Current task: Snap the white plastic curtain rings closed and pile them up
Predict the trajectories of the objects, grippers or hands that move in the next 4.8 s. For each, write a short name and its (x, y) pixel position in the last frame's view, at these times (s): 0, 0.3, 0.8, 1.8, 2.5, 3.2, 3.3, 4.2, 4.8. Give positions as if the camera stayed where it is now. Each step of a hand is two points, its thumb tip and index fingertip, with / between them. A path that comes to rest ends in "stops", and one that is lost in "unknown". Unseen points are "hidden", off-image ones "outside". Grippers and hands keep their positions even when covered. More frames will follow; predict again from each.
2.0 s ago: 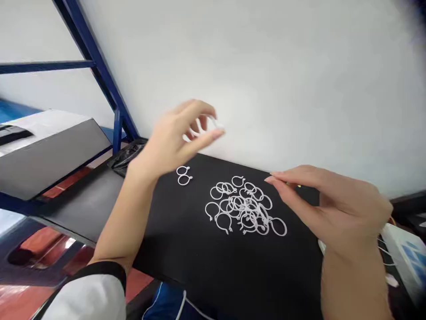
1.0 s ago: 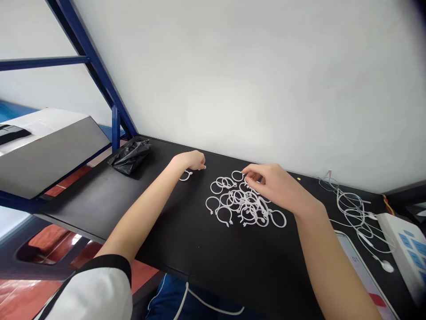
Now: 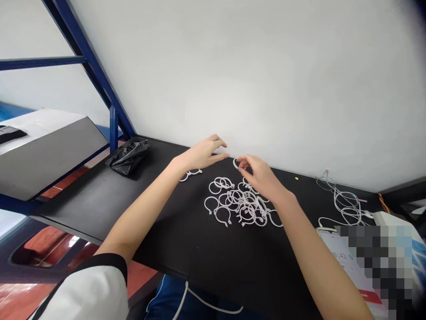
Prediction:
white plastic curtain ring: (238, 164) hidden hidden (256, 170) (242, 187) (239, 181) (238, 181) (230, 182) (229, 183)
left hand: (227, 155)/(226, 148) (261, 140)/(276, 170) (263, 146)/(274, 155) (252, 178)/(271, 168) (243, 197)/(284, 167) (259, 194)/(259, 177) (258, 194)/(257, 177) (250, 193)/(243, 181) (249, 191)/(242, 184)
right hand: (239, 169)/(236, 164) (250, 169)/(243, 170) (240, 180)/(232, 188) (280, 174)/(274, 191) (257, 189)/(255, 202) (259, 189)/(251, 189) (260, 192)/(255, 187) (257, 188)/(258, 186) (258, 191)/(263, 184)

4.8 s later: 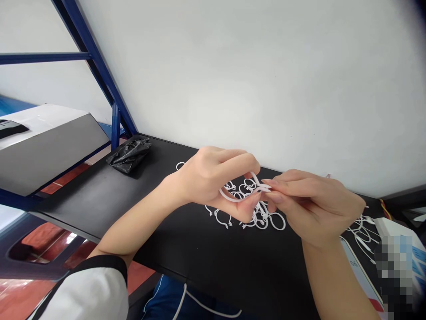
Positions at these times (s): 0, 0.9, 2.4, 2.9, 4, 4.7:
left hand: (255, 193)/(247, 186) (253, 192)/(246, 188) (256, 194)/(249, 186) (253, 184)/(245, 186) (252, 189)/(245, 190) (252, 192)/(250, 190)
right hand: (262, 194)/(270, 187) (254, 193)/(260, 190) (258, 192)/(264, 189) (264, 190)/(265, 194) (268, 193)/(269, 196) (272, 195)/(267, 196)

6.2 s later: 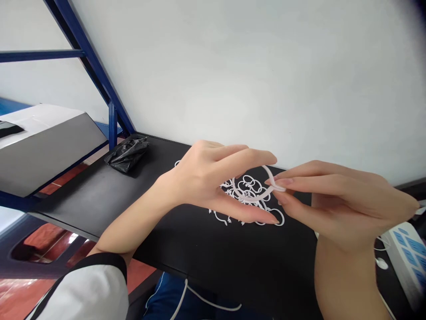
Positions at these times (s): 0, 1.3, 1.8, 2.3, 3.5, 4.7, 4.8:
white plastic curtain ring: (254, 182) (251, 180) (252, 178) (253, 176) (183, 148) hidden hidden
left hand: (279, 225)/(268, 172) (270, 193)/(261, 175) (272, 193)/(263, 171) (274, 191)/(265, 168) (186, 155)/(183, 151) (200, 180)/(192, 170) (201, 180)/(193, 172)
right hand: (276, 184)/(279, 190) (276, 182)/(282, 186) (277, 182)/(282, 183) (287, 179)/(283, 181) (263, 165)/(262, 169) (231, 182)/(231, 180) (231, 183)/(231, 179)

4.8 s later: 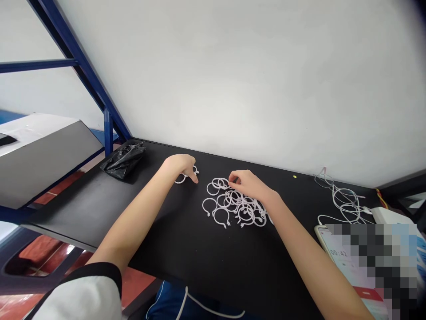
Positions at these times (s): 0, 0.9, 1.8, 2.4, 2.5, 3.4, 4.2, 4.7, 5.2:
white plastic curtain ring: (224, 183) (227, 178) (242, 175) (236, 170) (237, 173) (242, 167) (238, 168) (231, 169) (229, 166)
left hand: (197, 184)/(189, 175) (205, 178)/(198, 171) (267, 199)/(257, 160) (264, 190)/(247, 157) (265, 190)/(248, 159) (268, 184)/(257, 155) (264, 179)/(248, 159) (264, 187)/(241, 161) (263, 189)/(241, 166)
right hand: (227, 184)/(228, 181) (226, 177)/(229, 176) (251, 170)/(254, 168) (260, 176)/(254, 183) (262, 175)/(256, 183) (256, 151)/(264, 186) (250, 155)/(266, 186) (264, 154)/(259, 188) (251, 176)/(240, 175)

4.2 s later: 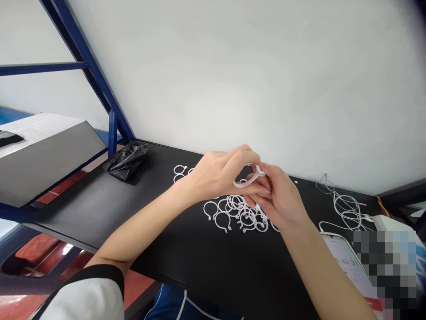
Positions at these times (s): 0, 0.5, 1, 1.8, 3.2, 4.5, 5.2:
white plastic curtain ring: (245, 174) (239, 175) (237, 172) (238, 176) (239, 178) (225, 176) (194, 178)
left hand: (271, 186)/(255, 165) (272, 193)/(249, 168) (272, 197)/(250, 173) (272, 200)/(252, 176) (271, 201)/(252, 179) (235, 176)/(227, 173) (201, 178)/(196, 173)
right hand: (257, 162)/(272, 192) (271, 161)/(265, 194) (258, 183)/(248, 181) (261, 187)/(251, 191) (262, 189)/(256, 196) (264, 175)/(269, 188) (250, 185)/(251, 182)

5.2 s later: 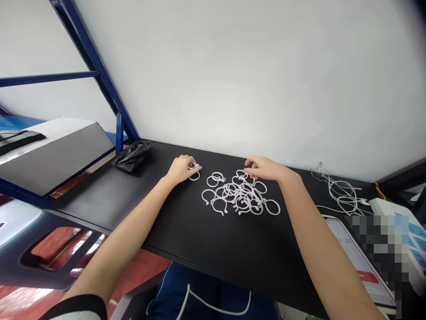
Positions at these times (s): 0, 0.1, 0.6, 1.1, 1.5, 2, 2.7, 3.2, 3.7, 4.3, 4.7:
white plastic curtain ring: (192, 166) (193, 165) (192, 166) (186, 171) (181, 175) (181, 175) hidden hidden hidden hidden hidden
white plastic curtain ring: (217, 177) (217, 177) (217, 177) (217, 177) (217, 177) (220, 178) (238, 142) (248, 152) (246, 157) (243, 160) (243, 160)
left hand: (199, 167)/(194, 164) (199, 167)/(195, 163) (196, 166)/(192, 161) (197, 165)/(193, 161) (217, 177)/(218, 172) (222, 182)/(221, 181) (240, 155)/(235, 146) (252, 159)/(258, 136) (262, 171)/(254, 144) (258, 168)/(248, 149) (259, 168)/(248, 149)

